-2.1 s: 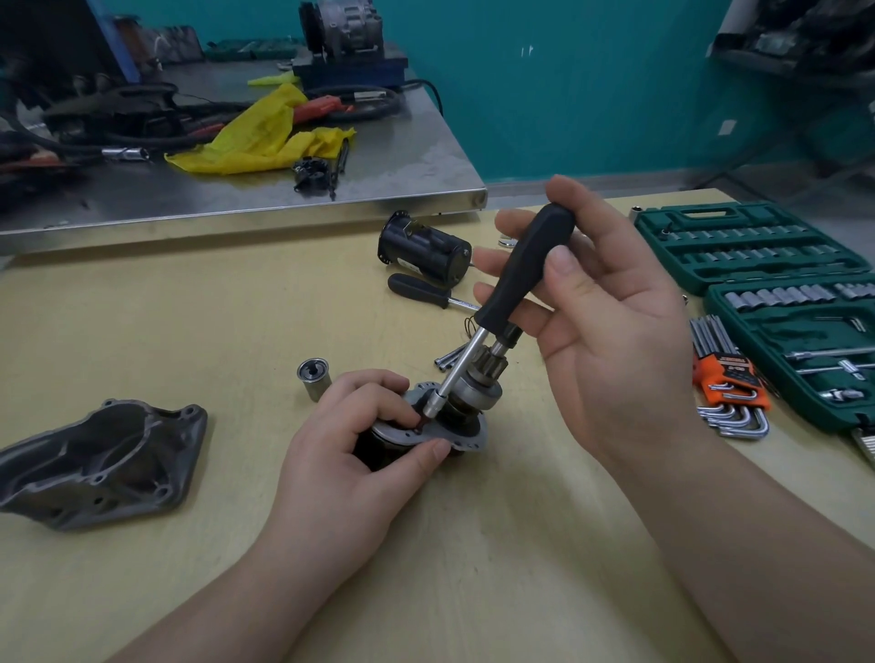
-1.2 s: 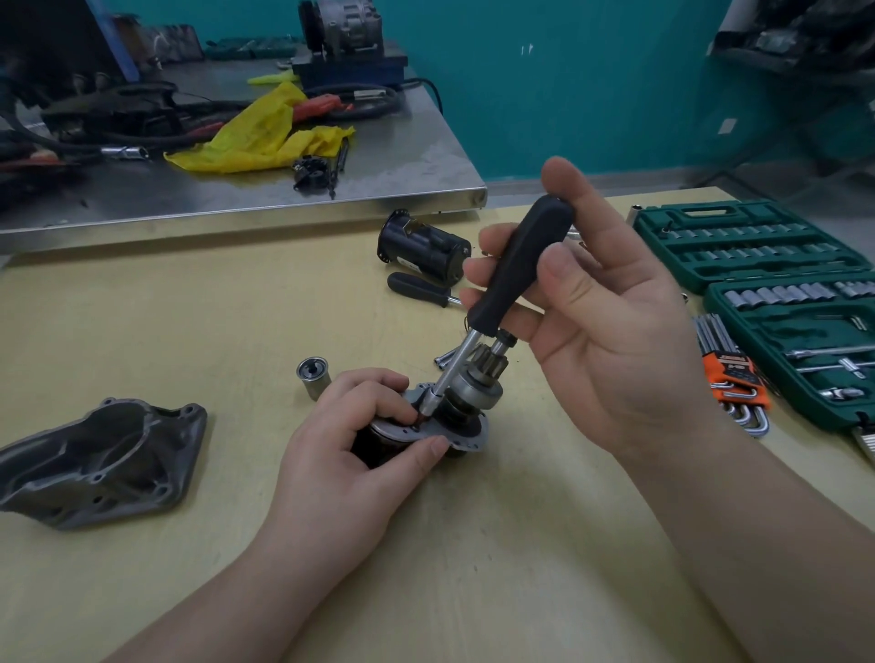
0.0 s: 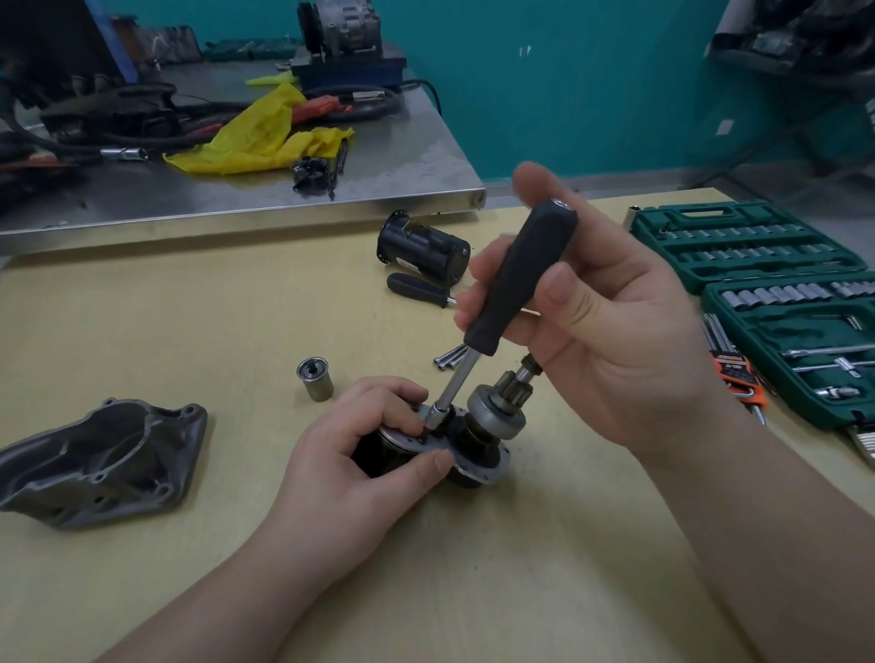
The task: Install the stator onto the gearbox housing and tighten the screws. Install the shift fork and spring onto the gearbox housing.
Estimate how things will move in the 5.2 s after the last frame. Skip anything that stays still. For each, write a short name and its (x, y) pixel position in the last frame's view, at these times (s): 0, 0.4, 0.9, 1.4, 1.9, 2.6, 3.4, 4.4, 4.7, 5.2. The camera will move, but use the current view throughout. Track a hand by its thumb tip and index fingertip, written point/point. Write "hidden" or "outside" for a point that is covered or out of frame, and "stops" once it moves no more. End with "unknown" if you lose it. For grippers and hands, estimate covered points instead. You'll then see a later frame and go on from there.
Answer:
black-handled socket screwdriver: (499, 310) (505, 312) (571, 256) (564, 286) (492, 303) (502, 314) stops
gearbox assembly with pinion and black stator: (458, 437) (456, 439) (448, 434) (443, 431) (442, 426) (421, 425) (396, 421) stops
silver cylindrical plunger: (316, 377) (316, 377) (316, 377) (316, 377) (316, 377) (316, 377) (316, 377) (373, 373) (379, 377) (387, 384)
wire coil spring: (472, 325) (472, 325) (472, 325) (472, 325) (472, 325) (472, 325) (493, 322) (387, 337) (390, 342) (357, 352)
left hand: (447, 452)/(416, 445) (448, 446)/(413, 436) (444, 445)/(421, 436) (433, 435)/(426, 433) (433, 433)/(425, 430) (407, 408)/(402, 407) (329, 363)/(316, 355) (376, 405)/(359, 366) (381, 407)/(359, 366) (406, 421)/(375, 365)
right hand: (527, 269)/(506, 186) (535, 259)/(531, 243) (631, 203)/(623, 199) (589, 281)/(621, 257) (540, 340)/(508, 318) (494, 361)/(479, 309) (516, 336)/(498, 313) (447, 365)/(442, 333) (441, 368)/(436, 339) (436, 392)/(415, 366)

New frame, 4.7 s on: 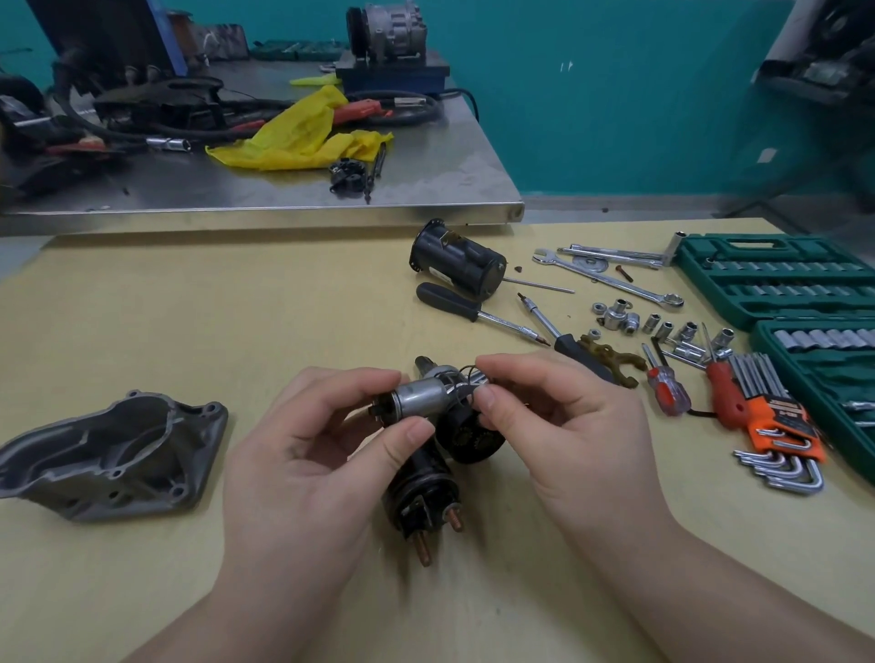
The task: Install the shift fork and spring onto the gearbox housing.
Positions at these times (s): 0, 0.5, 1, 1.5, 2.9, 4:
silver cylindrical plunger: (417, 399) (425, 408) (400, 392) (393, 404) (404, 421) (411, 436)
wire coil spring: (466, 383) (423, 384) (381, 385) (408, 407) (427, 412) (441, 428)
brown plastic shift fork: (614, 360) (614, 360) hidden hidden (480, 403) (489, 423)
left hand: (415, 430)/(394, 383) (441, 448)/(414, 385) (379, 385)/(368, 362) (352, 371)/(368, 362) (415, 438)/(407, 394) (424, 462)/(417, 438)
right hand: (478, 392)/(478, 362) (473, 418)/(454, 388) (597, 374)/(574, 326) (556, 378)/(572, 372) (512, 411)/(480, 377) (496, 401)/(485, 401)

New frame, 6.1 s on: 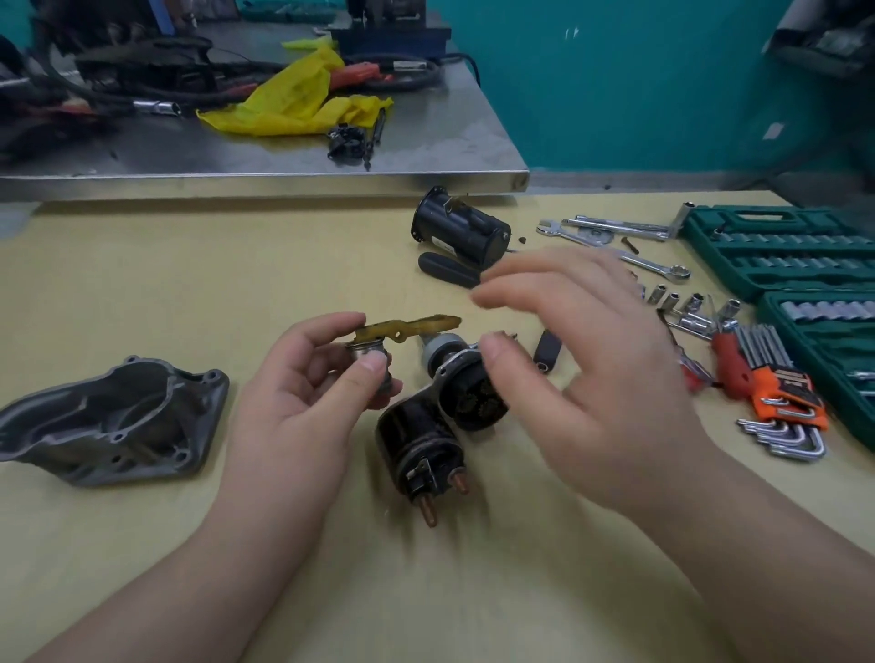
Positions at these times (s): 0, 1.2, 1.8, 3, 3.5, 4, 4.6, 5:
gearbox assembly with pinion and black stator: (440, 407) (471, 448) (461, 427) (466, 427) (469, 420) stops
silver cylindrical plunger: (369, 361) (416, 384) (385, 360) (417, 393) (412, 389) (414, 399) stops
wire coil spring: (366, 349) hidden hidden (421, 372) (414, 368) (415, 383) hidden hidden
brown plastic shift fork: (406, 329) (462, 349) (441, 363) (450, 363) (448, 365) (447, 377) stops
left hand: (370, 362)/(361, 323) (421, 384)/(415, 333) (383, 365)/(395, 328) (459, 436)/(431, 326) (453, 416)/(426, 339) (457, 432)/(431, 365) (458, 429)/(428, 377) (461, 428)/(442, 358)
right hand: (478, 320)/(463, 304) (478, 367)/(459, 361) (506, 340)/(483, 316) (471, 375)/(476, 332) (482, 369)/(467, 344) (479, 377)/(468, 337) (474, 391)/(463, 352) (476, 385)/(462, 350)

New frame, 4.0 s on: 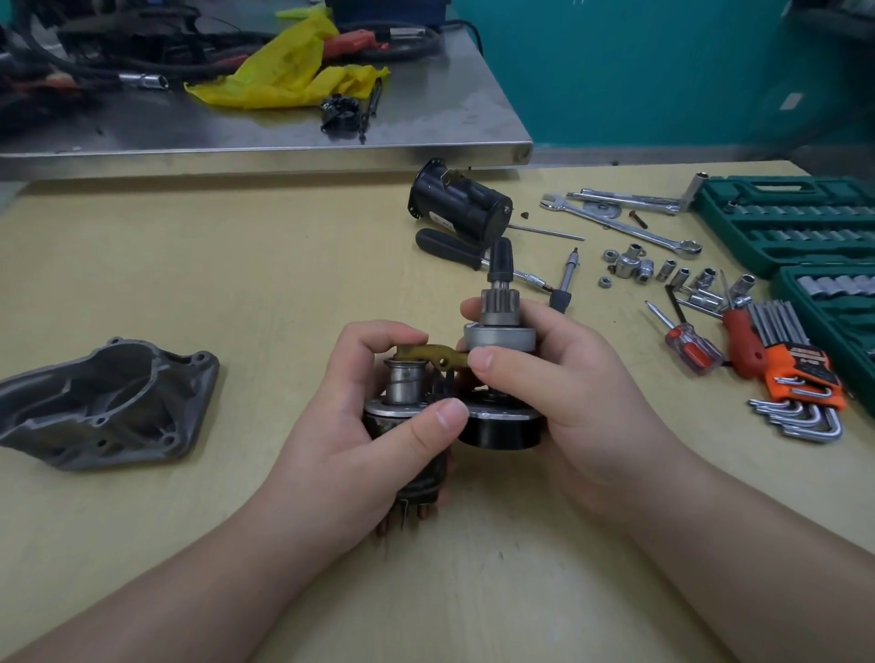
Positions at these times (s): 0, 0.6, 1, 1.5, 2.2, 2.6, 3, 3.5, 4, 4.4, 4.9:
gearbox assembly with pinion and black stator: (465, 407) (466, 406) (467, 402) (459, 399) (395, 361) (408, 373) (419, 384) (433, 401) (428, 408) (430, 419) (438, 426)
silver cylindrical plunger: (405, 380) (403, 382) (404, 379) (399, 378) (341, 349) (354, 358) (366, 365) (381, 377) (381, 376) (387, 384) (396, 387)
brown plastic shift fork: (440, 357) (437, 366) (439, 364) (433, 361) (382, 332) (394, 342) (408, 352) (413, 363) (425, 371) (426, 377) (416, 372)
small metal pivot pin: hidden hidden hidden hidden hidden hidden hidden hidden (470, 332) (440, 367) hidden
left hand: (450, 415)/(423, 344) (452, 412)/(420, 357) (454, 410)/(435, 337) (446, 405)/(425, 347) (377, 362)/(372, 326) (400, 373)/(384, 329) (420, 389)/(397, 337) (425, 403)/(414, 352) (417, 405)/(413, 356) (419, 416)/(424, 368) (436, 419)/(436, 374)
right hand: (475, 357)/(463, 314) (470, 371)/(459, 331) (472, 366)/(458, 329) (466, 346)/(456, 331) (507, 326)/(513, 309) (494, 330)/(499, 328) (508, 324)/(502, 339) (462, 356)/(458, 356) (491, 327)/(480, 333) (463, 353)/(456, 359) (455, 369)/(447, 370)

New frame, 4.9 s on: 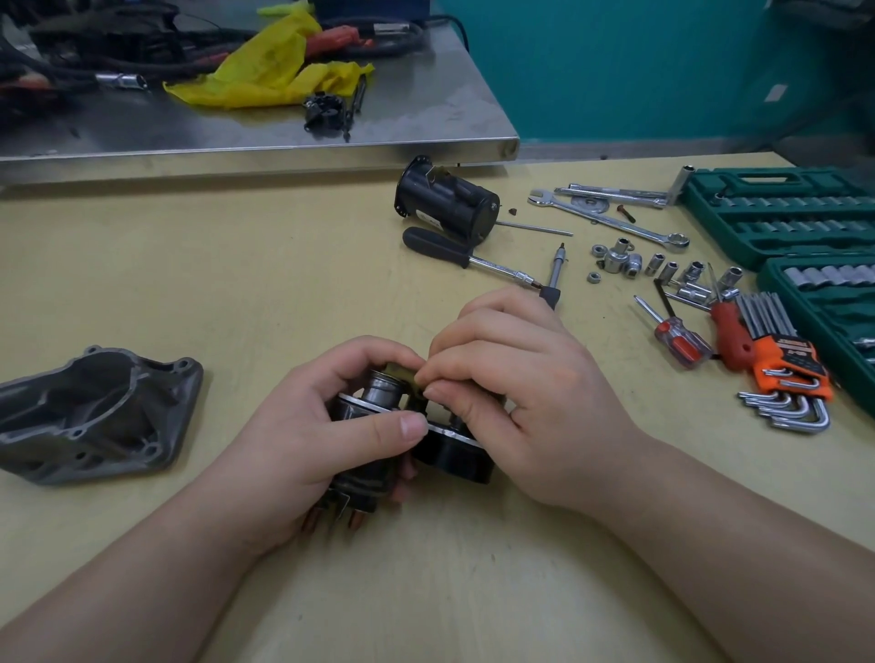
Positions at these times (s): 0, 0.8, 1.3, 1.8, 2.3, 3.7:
gearbox assembly with pinion and black stator: (425, 429) (434, 429) (431, 428) (432, 432) (436, 434) (454, 431)
silver cylindrical plunger: (381, 391) (384, 392) (384, 392) (384, 393) (383, 393) (377, 412)
brown plastic shift fork: (402, 375) (406, 375) (406, 377) (406, 376) (408, 375) (425, 397)
left hand: (422, 422)/(422, 376) (424, 420)/(423, 374) (422, 423)/(422, 370) (423, 425)/(420, 373) (423, 422)/(420, 375) (426, 420)/(415, 350)
right hand: (442, 371)/(434, 372) (444, 365)/(438, 367) (432, 382)/(436, 376) (444, 387)/(431, 387) (443, 379)/(438, 394) (509, 327)/(467, 339)

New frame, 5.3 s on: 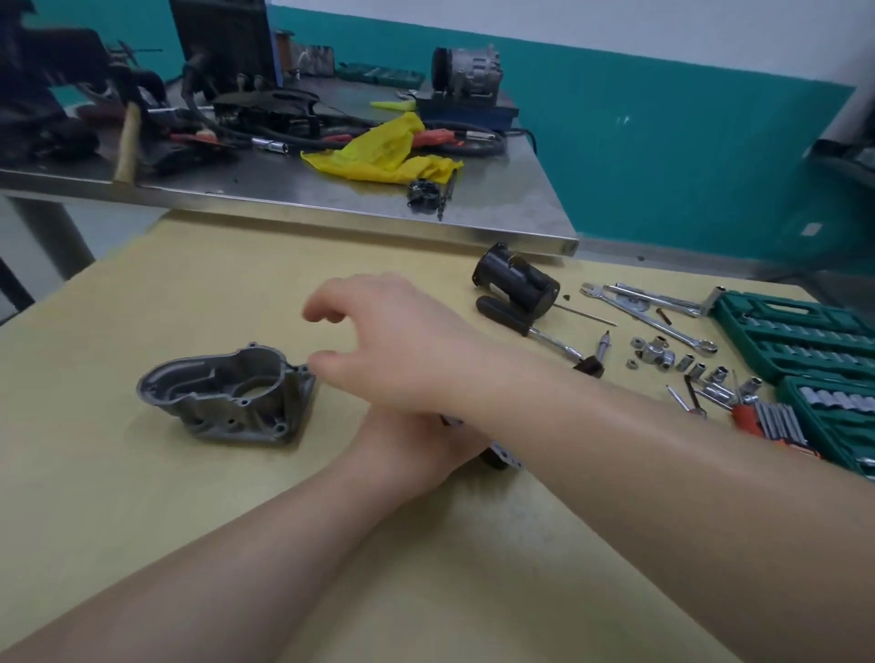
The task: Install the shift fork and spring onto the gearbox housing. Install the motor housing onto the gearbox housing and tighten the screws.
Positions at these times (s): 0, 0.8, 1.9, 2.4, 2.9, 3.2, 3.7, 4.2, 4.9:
gearbox assembly with pinion and black stator: (492, 454) (498, 428) (490, 419) (491, 432) (493, 446) (497, 451) (503, 467) (502, 466) (479, 439)
silver cylindrical plunger: hidden (461, 406) (455, 386) (462, 395) (463, 396) hidden hidden hidden hidden
brown plastic shift fork: hidden (494, 409) (493, 392) (495, 397) (517, 428) hidden hidden hidden hidden
gray cast metal motor housing: (230, 396) (328, 219) (596, 303) (542, 359) (532, 387) (520, 404) (507, 414) (501, 413) (515, 404)
left hand: (486, 414)/(464, 398) (493, 430)/(480, 400) (489, 392)/(483, 381) (514, 412)/(465, 329) (507, 405)/(482, 354) (510, 395)/(475, 367) (513, 434)/(483, 378) (514, 433)/(493, 374) (474, 342)/(480, 386)
right hand: (316, 353)/(307, 311) (322, 297)/(342, 203) (596, 333)/(651, 256) (554, 401)/(580, 324) (544, 444)/(570, 363) (542, 454)/(558, 389) (533, 463)/(538, 398) (529, 456)/(524, 395) (525, 476)/(549, 359)

